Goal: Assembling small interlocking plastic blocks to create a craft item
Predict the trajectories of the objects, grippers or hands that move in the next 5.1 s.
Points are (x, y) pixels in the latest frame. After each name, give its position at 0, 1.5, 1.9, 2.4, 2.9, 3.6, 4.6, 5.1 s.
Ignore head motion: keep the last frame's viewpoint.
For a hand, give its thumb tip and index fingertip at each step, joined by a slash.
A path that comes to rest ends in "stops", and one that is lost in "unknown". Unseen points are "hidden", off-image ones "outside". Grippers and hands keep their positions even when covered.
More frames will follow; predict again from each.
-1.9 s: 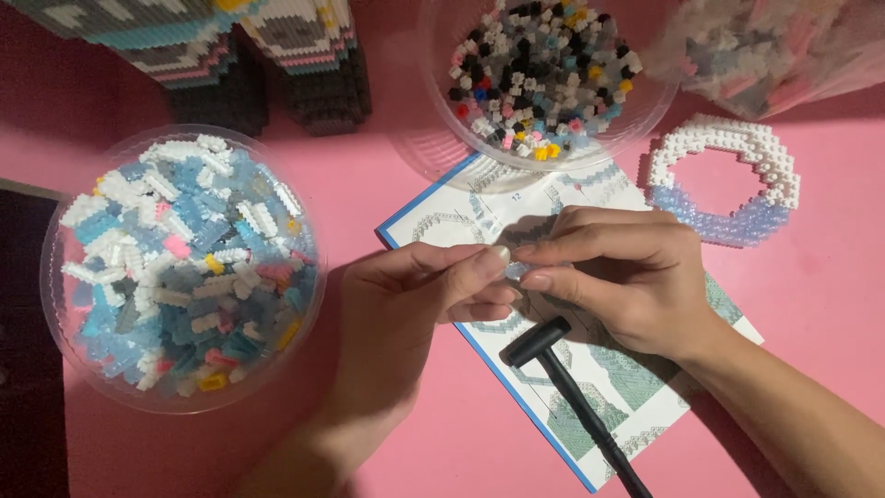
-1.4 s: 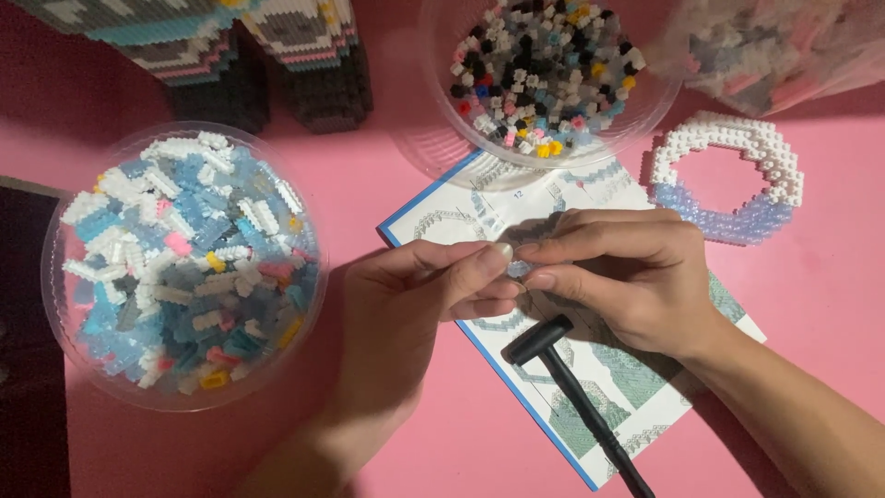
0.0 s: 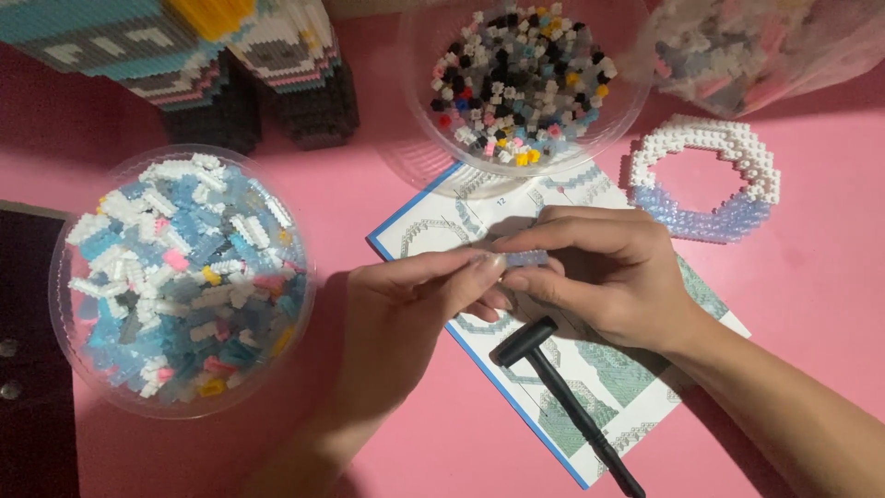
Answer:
translucent blue block strip: (520, 259) (502, 259) (506, 259) (495, 256) (499, 264) (508, 254) (509, 250) (501, 250)
left hand: (490, 263)/(508, 266) (487, 270)/(487, 242) (490, 270)/(484, 249) (488, 268)/(479, 248) (485, 271)/(493, 257) (494, 269)/(486, 253) stops
right hand: (511, 281)/(501, 246) (524, 275)/(528, 250) (530, 276)/(533, 247) (540, 246)/(530, 247) (518, 268)/(533, 260) (524, 274)/(516, 244) (529, 257)/(520, 246) (518, 274)/(518, 227)

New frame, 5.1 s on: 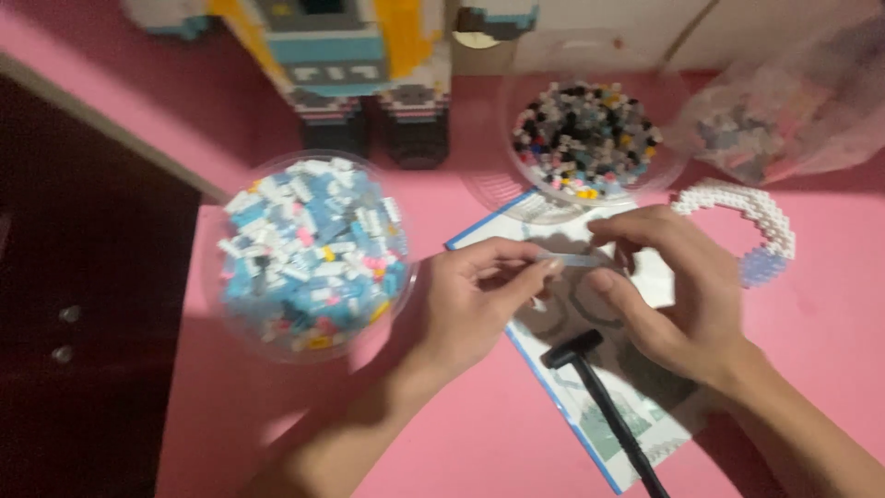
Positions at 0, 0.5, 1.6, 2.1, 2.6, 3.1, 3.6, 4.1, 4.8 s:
translucent blue block strip: (570, 259) hidden hidden (539, 241) (534, 240) (537, 238) (550, 240) (559, 275) (572, 274)
small translucent blue block: hidden hidden hidden (664, 276) (591, 267) (584, 268) (586, 270) (611, 274) (588, 274)
left hand: (551, 270)/(554, 261) (520, 279)/(519, 293) (528, 270)/(517, 263) (525, 242)/(522, 242) (525, 234)/(511, 240) (530, 230)/(526, 224) (543, 236)/(551, 243) (564, 261)/(569, 224) (559, 270)/(568, 274)
right hand: (587, 275)/(589, 239) (350, 261)/(379, 232) (330, 244)/(341, 235) (669, 277)/(660, 298) (604, 277)/(602, 275) (594, 277)/(588, 265) (593, 277)/(594, 266) (610, 282)/(609, 273) (599, 279)/(584, 271)

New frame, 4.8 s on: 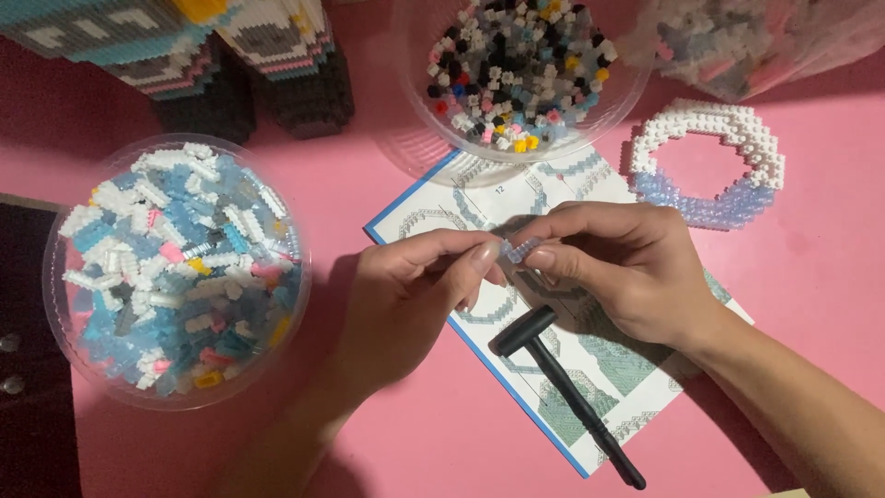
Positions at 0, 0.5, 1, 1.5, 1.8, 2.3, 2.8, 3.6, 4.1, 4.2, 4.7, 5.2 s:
translucent blue block strip: (503, 252) (503, 252) (504, 253) (508, 266) (508, 266) (505, 258) (499, 264) (490, 274) (497, 270) (494, 264) (484, 249) (470, 255)
small translucent blue block: (524, 249) (522, 254) (521, 253) (518, 258) (518, 258) (516, 252) (514, 248) (511, 242) (515, 244) (510, 236) (499, 219) hidden
left hand: (484, 252)/(502, 250) (487, 255)/(503, 253) (485, 256)/(503, 253) (495, 262)/(504, 261) (492, 262)/(479, 297) (496, 263)/(509, 273) (496, 264)/(506, 296) (468, 234)/(516, 255) (496, 277)/(513, 254) (496, 272)/(512, 255) (487, 251)/(496, 234) (478, 234)/(498, 249)
right hand: (537, 255)/(520, 244) (534, 260)/(516, 242) (532, 255)/(516, 248) (527, 264)/(511, 256) (524, 266)/(511, 256) (521, 263)/(508, 256) (517, 268)/(507, 261) (515, 264)/(501, 217) (518, 276)/(507, 215) (526, 265)/(528, 199) (577, 187)/(578, 186) (566, 204)/(574, 209)

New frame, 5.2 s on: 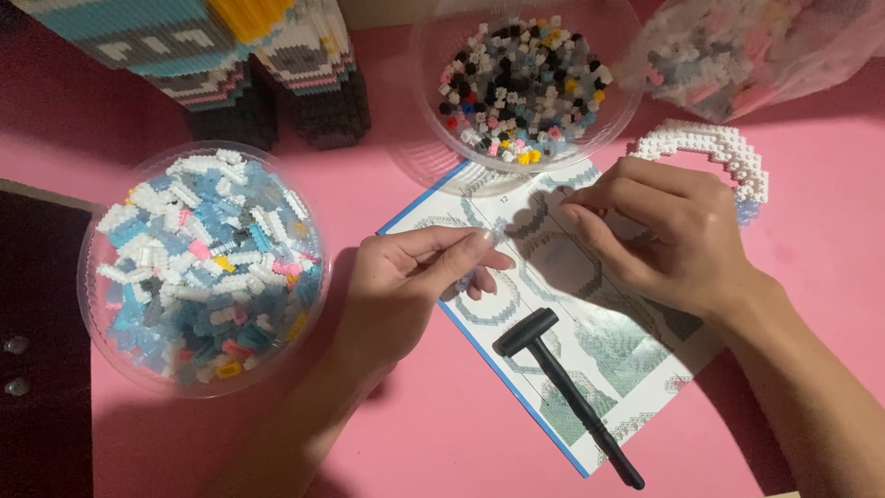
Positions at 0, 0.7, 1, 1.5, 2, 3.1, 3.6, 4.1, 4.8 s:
translucent blue block strip: (478, 257) (454, 218) (451, 214) (456, 223) (457, 237) (468, 243) stops
small translucent blue block: hidden hidden hidden (543, 224) (518, 248) (512, 249) stops
left hand: (486, 237)/(504, 252) (458, 222)/(452, 198) (460, 221)/(468, 225) (484, 233)/(494, 236) (479, 244)/(481, 252) (478, 247)/(474, 269) stops
right hand: (567, 211)/(574, 217) (544, 260)/(535, 238) (549, 247)/(544, 241) (550, 236)/(547, 209) (534, 255)/(512, 242) (533, 257)/(526, 254) stops

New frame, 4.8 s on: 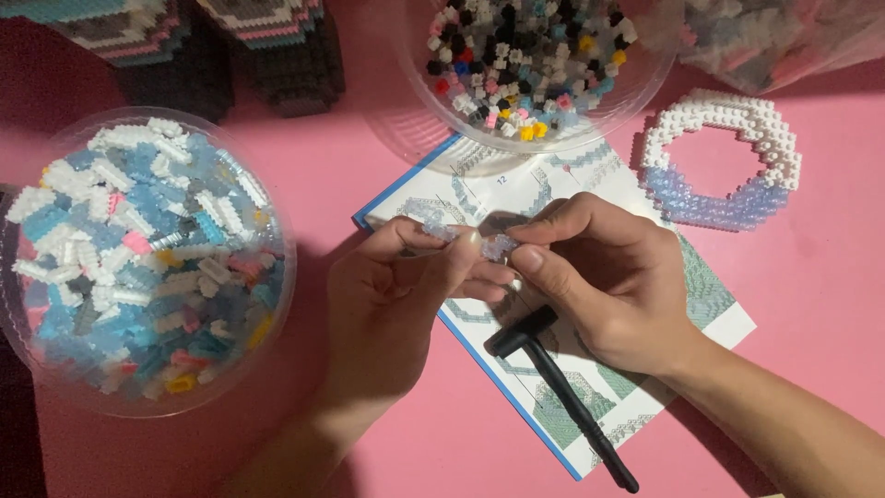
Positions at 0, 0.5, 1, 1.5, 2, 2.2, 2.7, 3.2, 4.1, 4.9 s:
left hand: (467, 241)/(462, 258) (465, 243)/(457, 257) (464, 245)/(453, 256) (469, 239)/(477, 238) (461, 234)/(477, 259) (460, 237)/(478, 247) (460, 242)/(477, 237) (465, 243)/(479, 241) (466, 242)/(478, 237) (457, 235)/(471, 277)
right hand: (528, 255)/(521, 243) (517, 254)/(515, 250) (517, 262)/(516, 245) (519, 263)/(518, 249) (526, 266)/(499, 235) (525, 266)/(511, 262) (523, 269)/(519, 277) (524, 266)/(520, 272) (516, 273)/(524, 275) (501, 264)/(505, 268)

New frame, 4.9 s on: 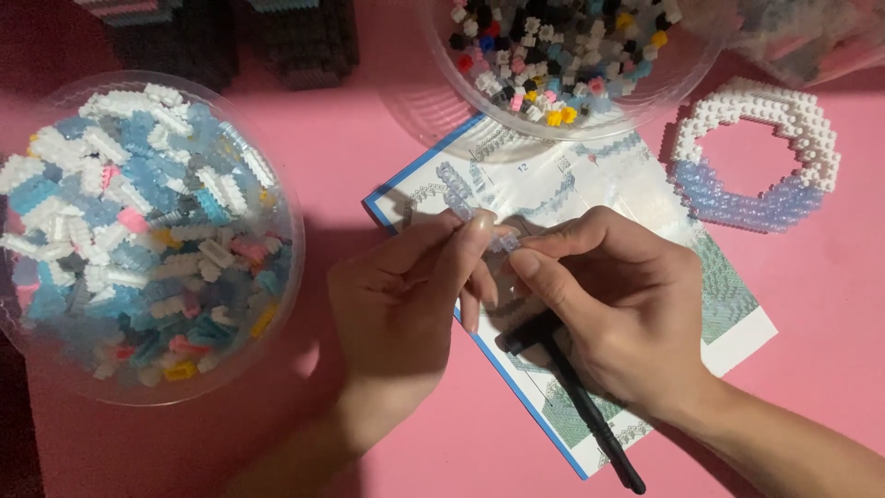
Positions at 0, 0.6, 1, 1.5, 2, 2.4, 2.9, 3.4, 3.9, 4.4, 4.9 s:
translucent blue block strip: (467, 212) (500, 202) (465, 191) (473, 204) (470, 210) (475, 219) (471, 216) (493, 232) (482, 220) stops
small translucent blue block: (510, 242) (521, 233) (530, 236) (569, 220) (558, 237) (532, 242) (533, 242) (550, 230) (538, 263) (539, 253) (537, 251)
left hand: (480, 224)/(492, 270) (500, 232)/(503, 258) (472, 215)/(493, 224) (479, 223)/(497, 222) (494, 236)/(500, 238) (491, 237)/(502, 274) (485, 236)/(503, 253) (509, 260)/(505, 256) (492, 242)/(504, 239) (500, 248)/(511, 247) (502, 247)/(513, 255)
right hand: (524, 257)/(527, 262) (529, 251)/(535, 251) (545, 254)/(539, 203) (568, 241)/(567, 190) (562, 253)/(556, 233) (551, 258)/(539, 250) (543, 262)/(550, 268) (566, 241)/(556, 260) (553, 270)/(574, 299) (555, 262)/(571, 299) (555, 261)/(574, 297)

